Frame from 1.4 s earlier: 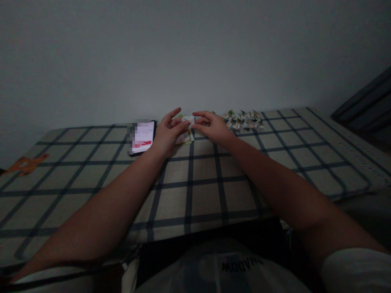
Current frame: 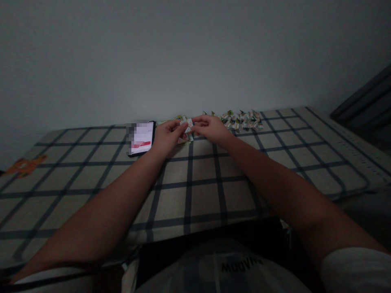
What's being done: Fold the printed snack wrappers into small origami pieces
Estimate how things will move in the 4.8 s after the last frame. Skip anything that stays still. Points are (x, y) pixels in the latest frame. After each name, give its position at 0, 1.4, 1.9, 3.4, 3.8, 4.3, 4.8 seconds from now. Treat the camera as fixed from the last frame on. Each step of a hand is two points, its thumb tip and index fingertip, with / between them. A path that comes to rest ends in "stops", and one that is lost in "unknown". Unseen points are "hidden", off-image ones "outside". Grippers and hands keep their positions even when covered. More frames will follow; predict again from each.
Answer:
left hand: (191, 123)/(189, 127) (193, 127)/(189, 134) (196, 129)/(193, 139) (193, 125)/(192, 124) (187, 120)/(186, 120) (178, 113)/(175, 115) (182, 115)/(178, 114)
right hand: (190, 130)/(190, 124) (192, 124)/(195, 124) (191, 125)/(193, 126) (191, 124)/(193, 127) (192, 118)/(193, 121) (196, 114)/(197, 117) (197, 115)/(198, 118)

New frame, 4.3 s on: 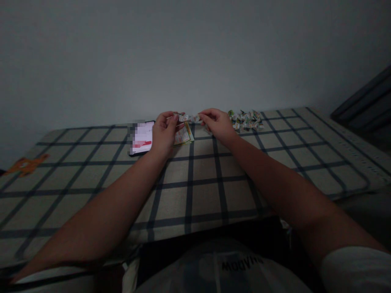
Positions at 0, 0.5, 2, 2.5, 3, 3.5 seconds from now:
left hand: (179, 113)/(176, 114) (183, 115)/(179, 113) (189, 119)/(177, 106) (191, 122)/(182, 110) (186, 117)/(178, 125) (186, 117)/(185, 120)
right hand: (197, 113)/(198, 116) (198, 115)/(200, 117) (189, 125)/(193, 131) (190, 125)/(194, 127) (189, 125)/(198, 129) (189, 128)/(197, 129)

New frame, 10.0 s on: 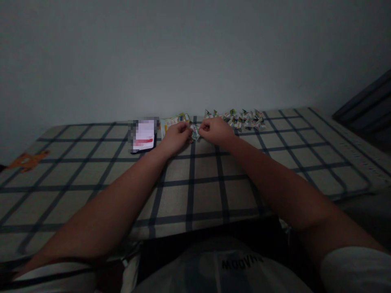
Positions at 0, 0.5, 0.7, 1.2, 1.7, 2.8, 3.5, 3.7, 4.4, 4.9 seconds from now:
small folded wrapper origami piece: (195, 133) (190, 130) (194, 126) (247, 133) (266, 137) (269, 135) stops
green and white printed wrapper: (174, 123) (174, 123) (174, 123) (174, 123) (174, 123) (181, 124) (197, 125) (198, 129) (204, 134) (205, 134)
left hand: (193, 131)/(193, 132) (189, 129)/(187, 127) (188, 122)/(189, 122) (199, 134)/(201, 132) (194, 133)/(196, 129) (192, 132)/(192, 133) (190, 125)/(191, 121) (194, 127)/(187, 113) (201, 138)/(194, 146) (199, 133)/(192, 143)
right hand: (200, 130)/(201, 132) (193, 133)/(192, 131) (197, 129)/(198, 129) (251, 140)/(251, 140) (269, 141)/(267, 140) (200, 133)/(199, 133) (197, 125)/(197, 123) (198, 123)/(201, 126) stops

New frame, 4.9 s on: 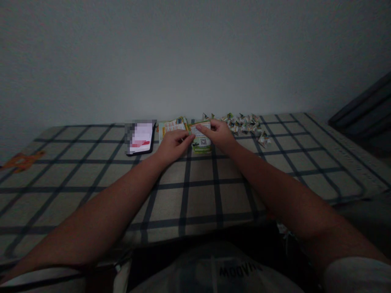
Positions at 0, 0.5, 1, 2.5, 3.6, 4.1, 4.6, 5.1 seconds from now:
green and white printed wrapper: (200, 137) (201, 138) (199, 139) (198, 139) (201, 132) (195, 128) (197, 126) (194, 122)
left hand: (195, 136)/(188, 146) (195, 136)/(188, 147) (192, 135)/(186, 147) (189, 130)/(187, 138) (194, 132)/(192, 137) (187, 129)/(186, 132) (192, 133)/(190, 138) (187, 129)/(185, 135)
right hand: (195, 127)/(199, 131) (195, 127)/(200, 132) (194, 125)/(199, 131) (197, 124)/(206, 132) (205, 114)/(209, 123) (200, 121)/(202, 126) (201, 118)/(206, 125) (198, 122)/(203, 129)

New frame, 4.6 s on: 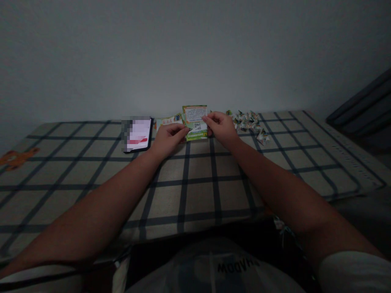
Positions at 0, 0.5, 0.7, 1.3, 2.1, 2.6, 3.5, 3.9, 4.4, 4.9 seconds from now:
green and white printed wrapper: (195, 123) (192, 118) (190, 118) (186, 121) (190, 125) (187, 122) (190, 126) (190, 126) (193, 134) (193, 136)
left hand: (190, 130)/(188, 135) (185, 126)/(184, 132) (184, 124)/(183, 129) (188, 125)/(186, 129) (189, 126)/(186, 132) (186, 123)/(184, 129) (182, 121)/(188, 127) (193, 131)/(189, 133) (195, 135)/(192, 136) (195, 133)/(190, 138)
right hand: (199, 115)/(205, 122) (196, 119)/(201, 126) (196, 120)/(199, 125) (195, 128)/(199, 132) (197, 126)/(197, 131) (196, 127)/(196, 130) (195, 122)/(198, 128) (194, 122)/(199, 122) (194, 127)/(196, 130) (194, 129)/(194, 132)

